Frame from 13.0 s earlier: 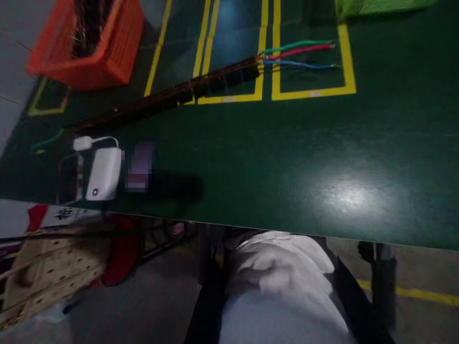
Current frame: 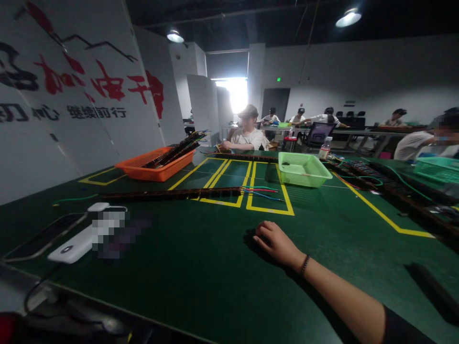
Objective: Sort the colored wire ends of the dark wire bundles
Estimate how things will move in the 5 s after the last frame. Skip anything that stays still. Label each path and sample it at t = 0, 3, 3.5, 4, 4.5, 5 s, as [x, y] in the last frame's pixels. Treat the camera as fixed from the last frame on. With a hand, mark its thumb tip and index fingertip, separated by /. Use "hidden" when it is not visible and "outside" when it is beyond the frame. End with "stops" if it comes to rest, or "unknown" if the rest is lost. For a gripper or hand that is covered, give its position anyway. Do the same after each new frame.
right hand: [256, 240]/[257, 240] [255, 244]/[255, 246] [255, 242]/[253, 242] [261, 201]/[261, 194] [260, 196]/[260, 196] [259, 217]/[258, 211]

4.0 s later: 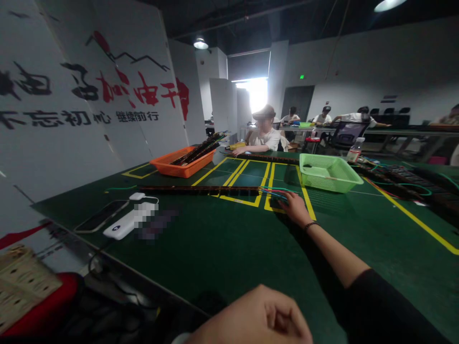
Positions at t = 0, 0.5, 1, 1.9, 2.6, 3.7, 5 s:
left hand: [319, 328]/[315, 335] [299, 210]/[305, 225] [285, 223]/[294, 241] [283, 222]/[294, 246] [275, 221]/[279, 223] stops
right hand: [279, 201]/[280, 194] [279, 197]/[278, 196] [277, 217]/[276, 211] [281, 228]/[282, 230] [277, 222]/[277, 225] [290, 230]/[288, 229] [285, 229]/[296, 233]

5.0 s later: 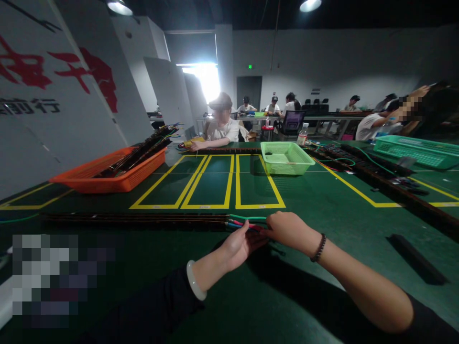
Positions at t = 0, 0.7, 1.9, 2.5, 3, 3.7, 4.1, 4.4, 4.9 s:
left hand: [248, 220]/[258, 227] [250, 221]/[260, 228] [263, 233]/[270, 241] [265, 232]/[271, 248] [265, 232]/[272, 248] [254, 221]/[265, 230] [256, 226]/[258, 228] [253, 221]/[260, 229] [253, 220]/[264, 227]
right hand: [262, 230]/[273, 230] [262, 222]/[271, 225] [273, 233]/[266, 236] [260, 233]/[255, 219] [261, 230]/[260, 229] [259, 227]/[262, 230] [258, 234]/[256, 231] [265, 232]/[269, 234] [267, 226]/[275, 232]

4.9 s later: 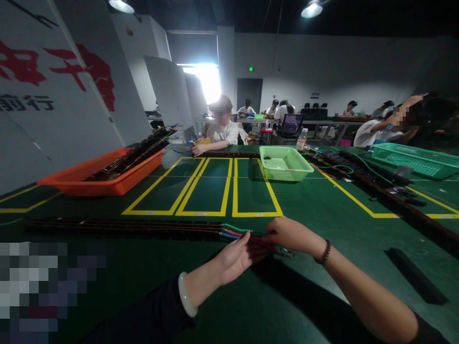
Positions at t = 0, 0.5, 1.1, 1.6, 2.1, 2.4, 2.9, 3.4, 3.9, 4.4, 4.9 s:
left hand: [250, 231]/[261, 240] [252, 233]/[263, 243] [253, 235]/[260, 245] [250, 233]/[260, 240] [252, 236]/[258, 242] [251, 235]/[260, 241] [260, 244]/[266, 250] [261, 244]/[267, 253] [262, 246]/[270, 256] [256, 236]/[269, 246] [250, 232]/[256, 239]
right hand: [264, 238]/[273, 244] [261, 225]/[267, 229] [264, 250]/[274, 251] [265, 228]/[274, 230] [256, 248]/[264, 236] [269, 251]/[259, 245] [273, 243]/[266, 246] [256, 239]/[256, 224] [261, 242]/[265, 240] [258, 241]/[263, 243] [259, 245]/[258, 246]

